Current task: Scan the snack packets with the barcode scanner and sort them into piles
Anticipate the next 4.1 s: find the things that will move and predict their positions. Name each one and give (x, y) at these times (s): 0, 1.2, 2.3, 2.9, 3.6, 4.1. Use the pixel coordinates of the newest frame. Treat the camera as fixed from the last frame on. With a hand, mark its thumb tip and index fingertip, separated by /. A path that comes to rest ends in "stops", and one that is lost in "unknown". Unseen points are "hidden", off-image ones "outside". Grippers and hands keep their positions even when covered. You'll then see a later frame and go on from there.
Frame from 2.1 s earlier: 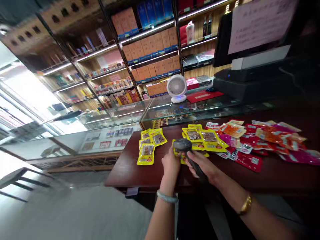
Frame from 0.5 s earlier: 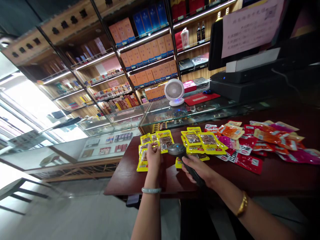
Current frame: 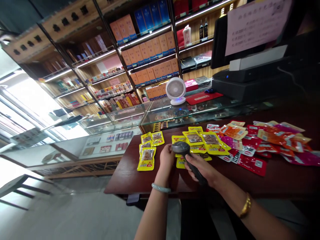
black barcode scanner: (187, 159) (188, 160) (192, 156) (178, 164) (180, 165) (186, 161)
yellow snack packet: (178, 143) (169, 150) (169, 150) (169, 150) (169, 150) hidden
yellow snack packet: (157, 139) (162, 144) (176, 145) (180, 144) stops
yellow snack packet: (147, 158) (147, 158) (147, 158) (148, 157) (155, 161) (173, 158)
left hand: (173, 151)/(174, 146) (165, 145)/(157, 146) (176, 150)/(170, 145) (152, 159)/(143, 154) (154, 159)/(150, 155) (164, 151)/(165, 148)
right hand: (185, 155)/(187, 161) (185, 155)/(185, 160) (191, 151)/(189, 156) (176, 160)/(176, 165) (177, 161)/(178, 166) (183, 157)/(185, 162)

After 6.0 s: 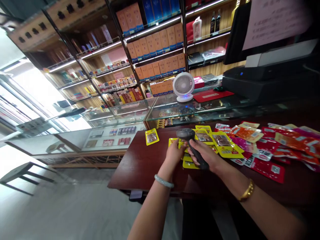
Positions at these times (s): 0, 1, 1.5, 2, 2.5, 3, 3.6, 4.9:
black barcode scanner: (192, 145) (183, 150) (205, 158) (222, 161) (224, 161) (218, 163) (225, 164) (202, 172)
yellow snack packet: (152, 137) (158, 135) (179, 137) (172, 135) (191, 136) (191, 137) (194, 141) (150, 145)
left hand: (183, 143)/(179, 140) (157, 136)/(154, 138) (173, 142)/(171, 139) (164, 139)/(161, 137) (178, 137)/(176, 137) (181, 140)/(181, 139) (184, 142)/(180, 148) (143, 144)/(144, 147)
right hand: (189, 140)/(189, 146) (181, 145)/(181, 152) (204, 151)/(200, 157) (221, 154)/(217, 160) (224, 154)/(219, 161) (219, 155)/(215, 163) (226, 156)/(218, 162) (201, 166)/(199, 173)

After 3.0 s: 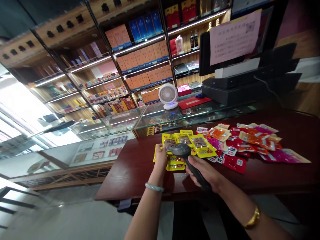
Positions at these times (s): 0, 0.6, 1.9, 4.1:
black barcode scanner: (189, 163) (195, 163) (178, 173) (187, 169)
yellow snack packet: (157, 154) (157, 154) (157, 154) (140, 152)
yellow snack packet: (170, 143) (172, 145) (137, 154) (133, 153)
left hand: (165, 146)/(165, 145) (167, 148)/(164, 154) (131, 153)/(132, 156) (138, 153)/(133, 153)
right hand: (188, 156)/(188, 163) (194, 156)/(191, 162) (176, 167)/(177, 174) (185, 162)/(185, 168)

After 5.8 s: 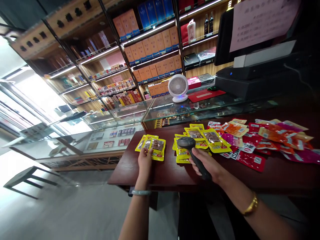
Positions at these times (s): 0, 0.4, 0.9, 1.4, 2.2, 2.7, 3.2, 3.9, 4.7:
black barcode scanner: (193, 155) (201, 157) (209, 160) (201, 159) (196, 164) (198, 163) (196, 154) (195, 157) (206, 167)
yellow snack packet: hidden hidden hidden (182, 140) (182, 140) (182, 141) (173, 145) (158, 146) (160, 148)
yellow snack packet: (181, 148) (181, 148) (185, 146) (177, 152) (146, 154) (144, 153) stops
left hand: (151, 149)/(149, 152) (150, 148)/(145, 148) (179, 152)/(176, 153) (173, 156)/(171, 157) (168, 157)/(164, 149) (177, 144)/(173, 147) (168, 150)/(166, 149) (150, 152)/(147, 147) (178, 157)/(174, 156)
right hand: (192, 148)/(191, 155) (200, 151)/(199, 157) (207, 154)/(203, 159) (199, 152)/(199, 159) (194, 157)/(195, 164) (196, 157)/(197, 164) (194, 148)/(194, 155) (194, 150)/(194, 158) (204, 161)/(201, 165)

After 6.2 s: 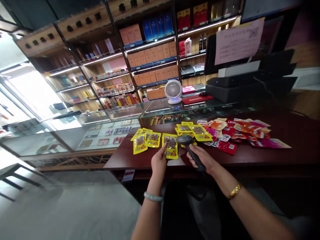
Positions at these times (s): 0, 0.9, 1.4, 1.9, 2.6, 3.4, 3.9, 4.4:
black barcode scanner: (191, 150) (192, 149) (193, 148) (193, 149) (178, 148) (206, 136) (197, 138) (186, 137)
yellow snack packet: (184, 129) (184, 129) (183, 128) (176, 129) (158, 133) (167, 133) stops
yellow snack packet: (170, 146) (152, 138) (149, 139) (149, 139) (149, 139) (149, 139) (149, 139) hidden
yellow snack packet: hidden hidden hidden (186, 131) (186, 131) (184, 132) (176, 135) (157, 133)
left hand: (165, 152)/(165, 144) (151, 141)/(148, 137) (180, 127)/(178, 132) (174, 131)/(172, 131) (155, 136)/(154, 135) (184, 135)/(178, 136) (173, 137)/(169, 137) (155, 136)/(152, 136)
right hand: (189, 145)/(187, 149) (192, 143)/(188, 148) (193, 140)/(189, 146) (191, 140)/(189, 147) (174, 140)/(176, 146) (202, 130)/(204, 136) (193, 132)/(195, 138) (182, 131)/(184, 137)

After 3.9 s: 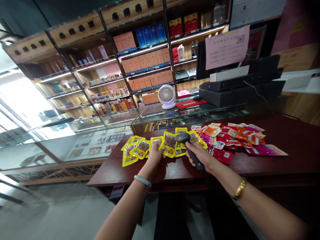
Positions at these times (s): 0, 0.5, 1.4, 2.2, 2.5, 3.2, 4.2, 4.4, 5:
black barcode scanner: (190, 149) (178, 148) (193, 150) (181, 150) (200, 147) (214, 148) (180, 149) (184, 148) (197, 148)
yellow snack packet: (169, 143) (149, 142) (145, 144) hidden hidden hidden hidden hidden hidden
yellow snack packet: hidden hidden (176, 140) (149, 139) (153, 141) stops
yellow snack packet: hidden hidden hidden (189, 140) (189, 140) (192, 138) (153, 143) (146, 143) (145, 143)
left hand: (165, 146)/(161, 147) (146, 145)/(143, 146) (170, 143)/(170, 144) (145, 140)/(144, 142) (149, 139)/(145, 137) (190, 142)/(183, 143) unknown
right hand: (185, 142)/(187, 148) (174, 141)/(176, 147) (188, 143)/(191, 150) (178, 144)/(180, 151) (196, 141)/(198, 147) (210, 140)/(213, 147) (176, 142)/(177, 149) (180, 142)/(182, 148) (193, 141)/(193, 147)

